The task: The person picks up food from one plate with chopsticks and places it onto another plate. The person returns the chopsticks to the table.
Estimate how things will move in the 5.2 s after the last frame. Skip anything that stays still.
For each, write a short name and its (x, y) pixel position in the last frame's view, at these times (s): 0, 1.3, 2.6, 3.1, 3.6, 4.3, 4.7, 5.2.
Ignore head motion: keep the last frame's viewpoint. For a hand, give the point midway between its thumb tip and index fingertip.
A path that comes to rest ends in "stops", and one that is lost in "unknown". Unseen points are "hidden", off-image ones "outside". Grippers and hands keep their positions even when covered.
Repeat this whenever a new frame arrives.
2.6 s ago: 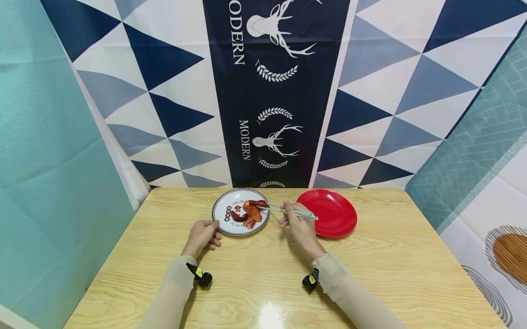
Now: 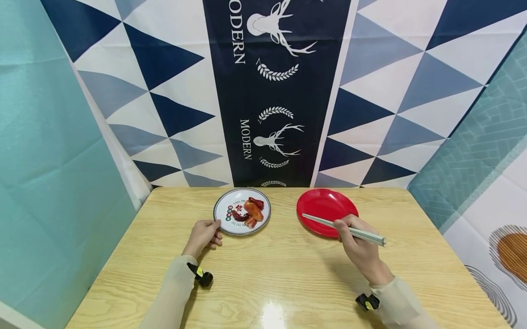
pair of pale green chopsticks: (341, 228) (335, 237) (314, 249) (308, 254) (300, 268) (298, 272) (296, 277) (295, 277)
right hand: (345, 228) (332, 239) (312, 259) (309, 263) (307, 273) (305, 277) stops

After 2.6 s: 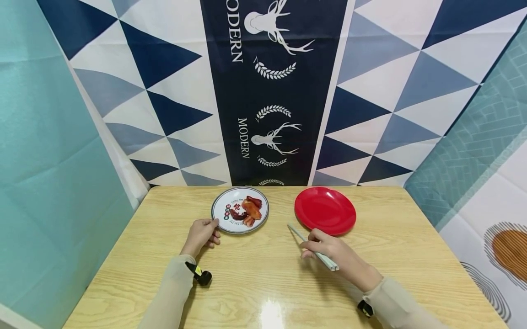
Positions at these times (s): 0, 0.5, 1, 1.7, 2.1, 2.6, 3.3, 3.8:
pair of pale green chopsticks: (311, 247) (306, 252) (298, 266) (296, 270) (294, 275) stops
right hand: (310, 257) (307, 260) (305, 271) (303, 275) (301, 278) (301, 278) (300, 279) (299, 271)

